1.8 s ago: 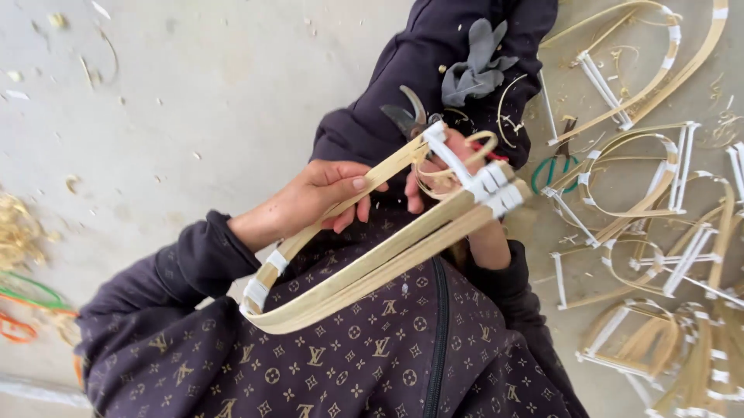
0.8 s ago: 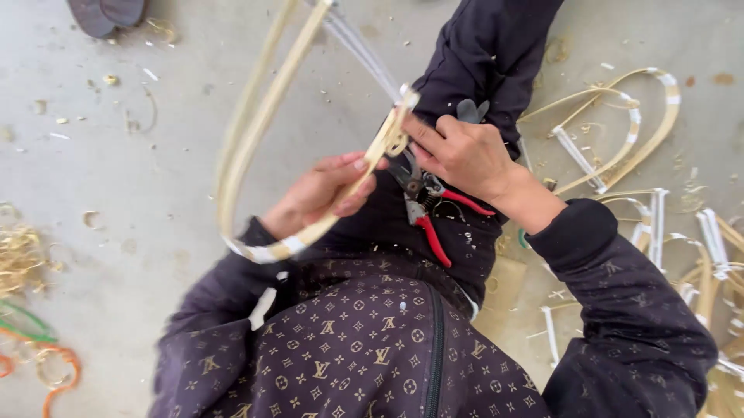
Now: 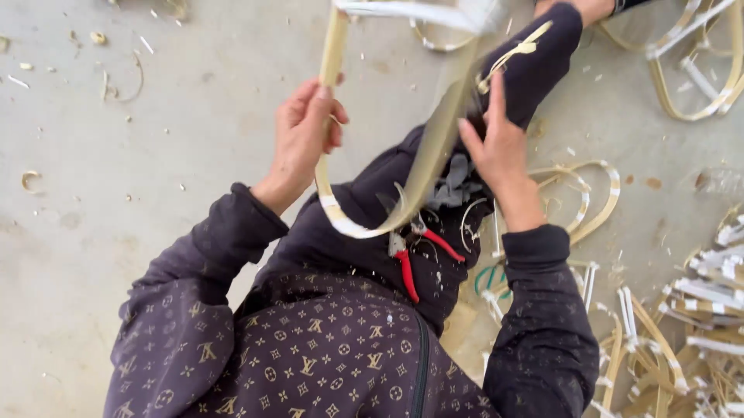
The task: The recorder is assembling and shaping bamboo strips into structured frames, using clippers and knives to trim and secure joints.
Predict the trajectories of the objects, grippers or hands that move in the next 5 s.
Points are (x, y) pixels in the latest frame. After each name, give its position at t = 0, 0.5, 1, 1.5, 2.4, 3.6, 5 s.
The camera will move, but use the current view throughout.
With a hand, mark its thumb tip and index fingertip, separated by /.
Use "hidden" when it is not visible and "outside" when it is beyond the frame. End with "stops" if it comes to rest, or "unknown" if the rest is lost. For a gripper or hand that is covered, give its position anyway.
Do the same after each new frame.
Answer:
bamboo frame with white crossbar: (395, 110) (431, 113) (468, 191) (365, 269) (362, 287) (340, 283) (363, 282)
red-handled pruning shears: (410, 238) (410, 238) (410, 238) (428, 236) (463, 230) (440, 245) (531, 238)
wooden-handled knife: hidden hidden (470, 124) (497, 142) stops
left hand: (328, 91)/(344, 79) (384, 167)/(370, 117) (401, 219)/(431, 220) (426, 186)/(449, 177) (430, 212)/(450, 208) (415, 229)/(435, 227) (440, 215)/(455, 213)
right hand: (464, 120)/(497, 77) (461, 134)/(464, 99) (462, 147)/(462, 126) (401, 248)/(419, 213) (476, 233)/(495, 201) (431, 246)/(445, 224) (497, 236)/(534, 216)

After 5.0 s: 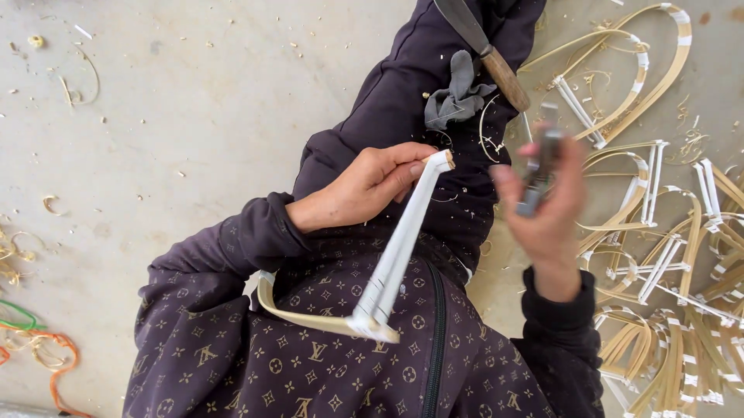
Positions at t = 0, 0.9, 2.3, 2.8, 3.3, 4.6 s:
bamboo frame with white crossbar: (349, 261) (347, 264) (364, 259) (350, 241) (338, 258) (309, 260)
red-handled pruning shears: (539, 168) (510, 181) (426, 187) (426, 187) (445, 174) (466, 146)
left hand: (421, 165)/(442, 157) (410, 159)/(432, 144) (414, 148)/(445, 123) (409, 136)/(433, 107) (398, 157)/(421, 147) (393, 159)/(421, 149)
right hand: (501, 170)/(543, 136) (479, 185)/(507, 143) (444, 153)/(458, 147) (452, 169)/(469, 147) (447, 203)/(458, 148) (444, 161)/(455, 154)

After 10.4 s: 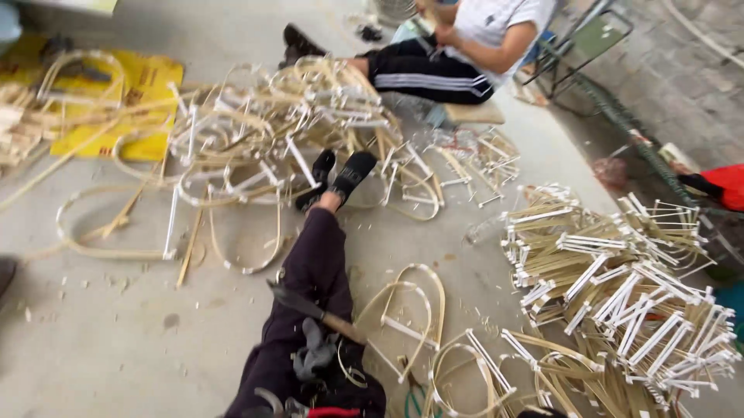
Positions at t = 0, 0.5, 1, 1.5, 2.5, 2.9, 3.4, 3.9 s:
bamboo frame with white crossbar: (389, 325) (389, 325) (389, 325) (435, 353) (321, 323) (272, 302) (289, 352) (278, 389)
right hand: (591, 383)/(591, 363) (517, 317)/(517, 299) (408, 337)/(422, 338) (438, 365)/(446, 356) outside/(334, 416) (361, 335)/(355, 316) (320, 346)/(312, 338) (307, 374)/(300, 367)

